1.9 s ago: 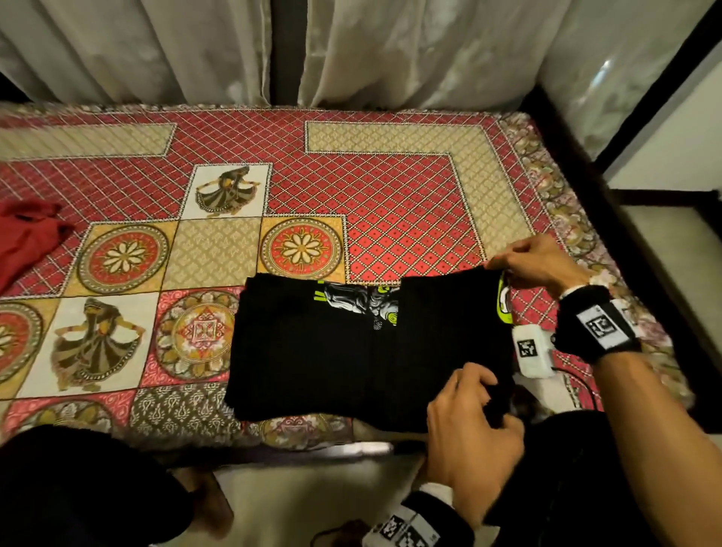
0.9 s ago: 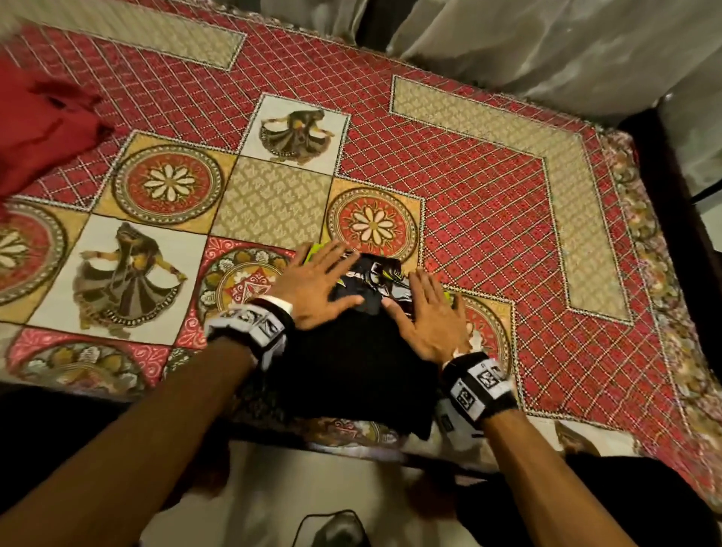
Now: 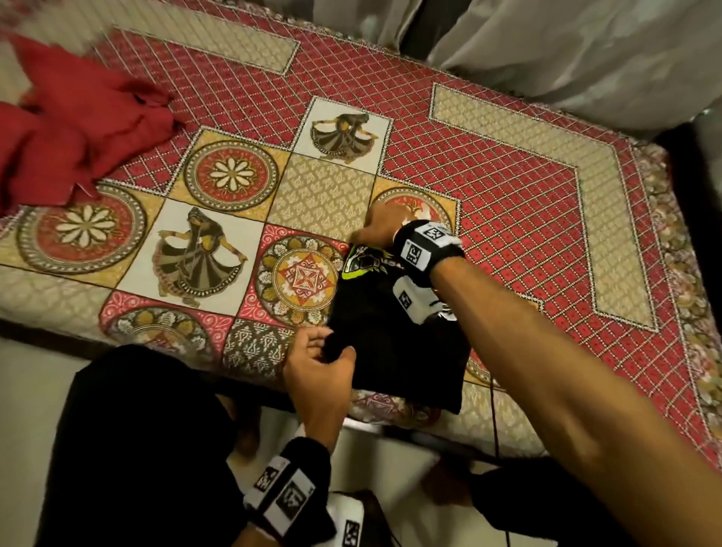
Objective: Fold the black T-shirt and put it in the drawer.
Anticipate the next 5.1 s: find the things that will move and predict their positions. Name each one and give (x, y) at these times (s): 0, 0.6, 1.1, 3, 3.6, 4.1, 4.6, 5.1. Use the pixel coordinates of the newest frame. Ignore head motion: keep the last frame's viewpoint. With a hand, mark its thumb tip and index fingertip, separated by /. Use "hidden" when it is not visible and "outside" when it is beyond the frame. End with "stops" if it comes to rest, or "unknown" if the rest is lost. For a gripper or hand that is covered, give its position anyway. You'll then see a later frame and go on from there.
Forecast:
left hand: (350, 343)/(333, 337) (329, 353)/(316, 350) (374, 349)/(346, 304) unknown
right hand: (353, 234)/(377, 236) (362, 235)/(371, 240) (431, 302)/(451, 276) unknown

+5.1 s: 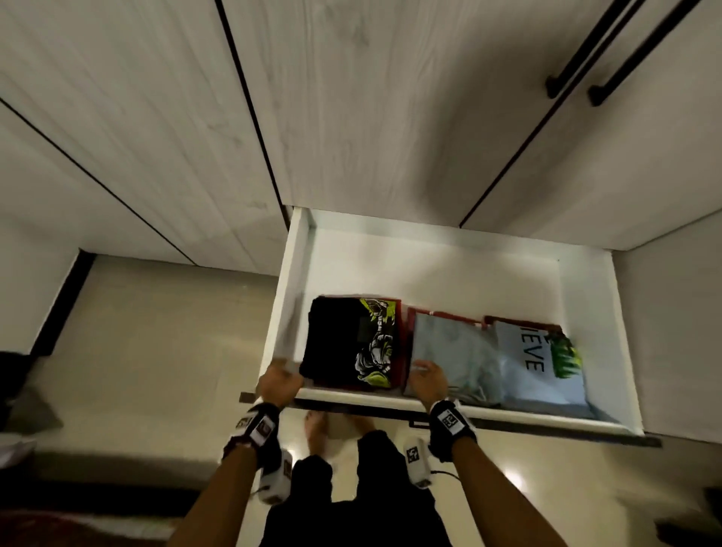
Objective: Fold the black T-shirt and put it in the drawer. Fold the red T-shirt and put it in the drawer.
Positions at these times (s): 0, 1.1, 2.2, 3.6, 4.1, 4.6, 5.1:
left hand: (306, 380)/(293, 370) outside unknown
right hand: (410, 379)/(405, 372) outside outside unknown

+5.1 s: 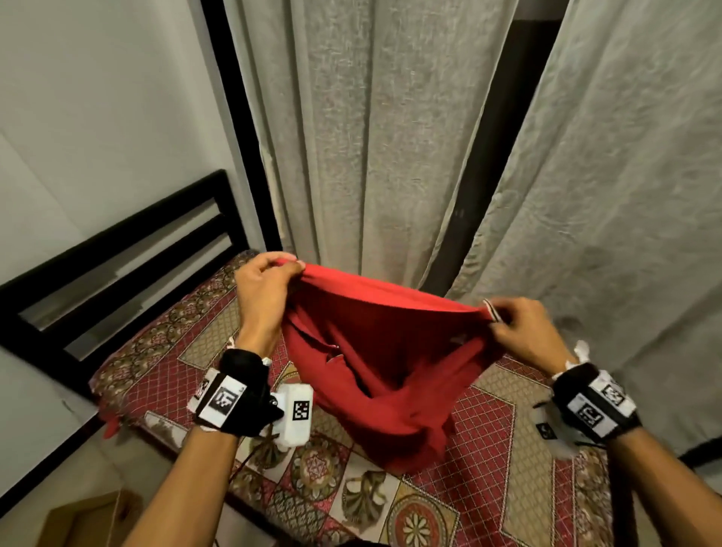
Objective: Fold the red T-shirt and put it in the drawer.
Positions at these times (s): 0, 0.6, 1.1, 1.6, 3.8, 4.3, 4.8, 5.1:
red polo T-shirt: (389, 361) (426, 334) (365, 412) (351, 346) hidden hidden (381, 461) (379, 466)
left hand: (301, 268)/(301, 263) (336, 389)/(337, 388) (226, 404)/(236, 399) (189, 347)/(197, 339) unknown
right hand: (492, 323)/(478, 320) (465, 234)/(453, 252) (537, 332)/(532, 343) (465, 286)/(450, 273) unknown

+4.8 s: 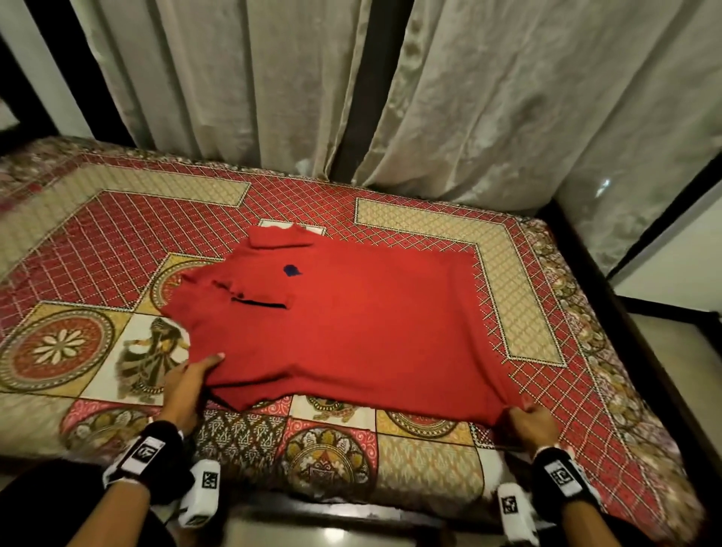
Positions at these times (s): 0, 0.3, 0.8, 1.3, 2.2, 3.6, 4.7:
red polo T-shirt: (350, 321) (349, 328) (346, 335) (338, 332) (344, 332) (335, 362) (299, 362)
left hand: (227, 358)/(222, 355) (208, 386)/(209, 381) (216, 431)/(182, 449) (230, 359)/(211, 361) (321, 253)/(316, 244) (239, 422)/(243, 411) (220, 358)/(216, 332)
right hand: (506, 418)/(512, 422) (518, 427)/(525, 432) (499, 424)/(511, 424) (474, 419)/(489, 417) (453, 263)/(454, 258) (484, 420)/(494, 423) (232, 422)/(225, 401)

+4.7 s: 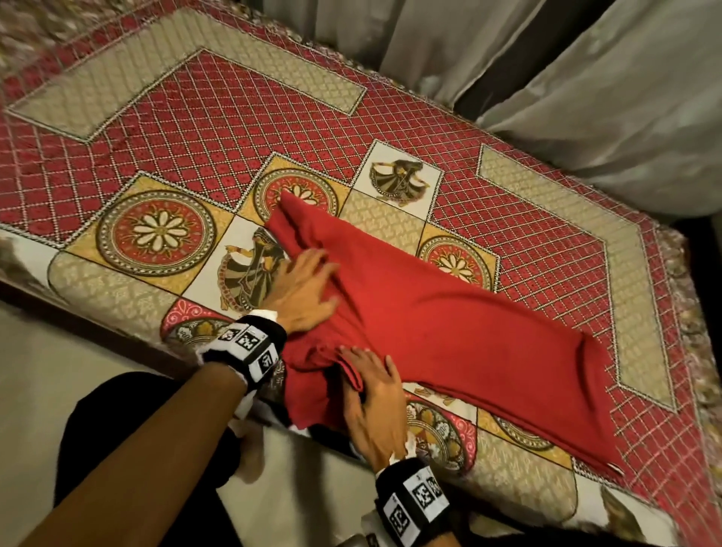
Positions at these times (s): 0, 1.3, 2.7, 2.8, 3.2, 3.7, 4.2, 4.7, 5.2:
red polo T-shirt: (423, 333) (431, 318) (427, 329) (434, 332) (436, 331) (417, 317) (403, 315) (420, 318) (430, 330)
left hand: (334, 300)/(327, 266) (316, 285)/(316, 265) (370, 254)/(365, 227) (374, 255)/(374, 228) (334, 267)/(344, 271) (338, 270)/(346, 282) (343, 246)/(330, 271) (358, 285)/(365, 256) (349, 297)/(345, 255)
right hand: (346, 377)/(336, 349) (364, 265)/(377, 237) (604, 350)/(603, 337) (607, 351)/(605, 334) (374, 413)/(367, 371) (321, 399)/(339, 380) (386, 270)/(381, 269) (366, 293)/(374, 264) (394, 354)/(413, 329)

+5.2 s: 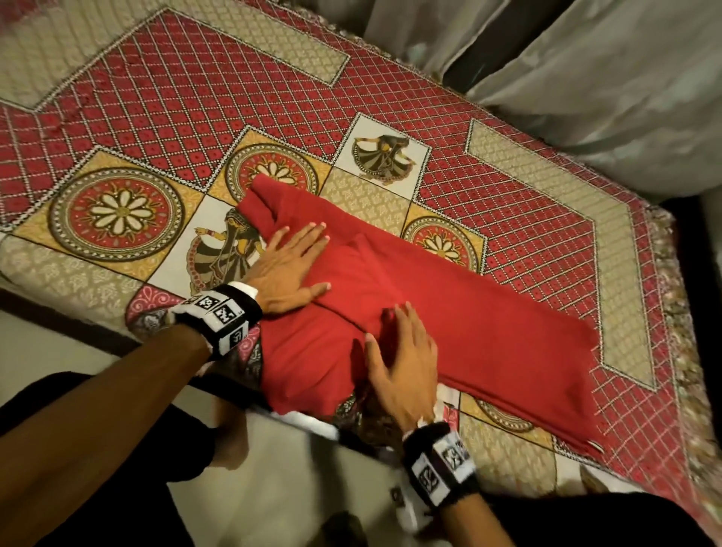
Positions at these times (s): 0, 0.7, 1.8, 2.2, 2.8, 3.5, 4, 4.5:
red polo T-shirt: (412, 316) (424, 326) (434, 316) (423, 311) (449, 321) (445, 314) (403, 294) (389, 291)
left hand: (328, 283)/(324, 238) (299, 364)/(274, 383) (373, 303)/(361, 264) (544, 449)/(546, 413) (611, 438)/(615, 407) (597, 403)/(591, 397) (464, 375)/(428, 341) (515, 413)/(494, 379)
right hand: (374, 342)/(395, 316) (344, 385)/(351, 383) (374, 322)/(396, 297) (578, 326)/(578, 307) (591, 324)/(599, 332) (597, 297)/(611, 305) (466, 242)/(470, 262) (497, 281)/(496, 284)

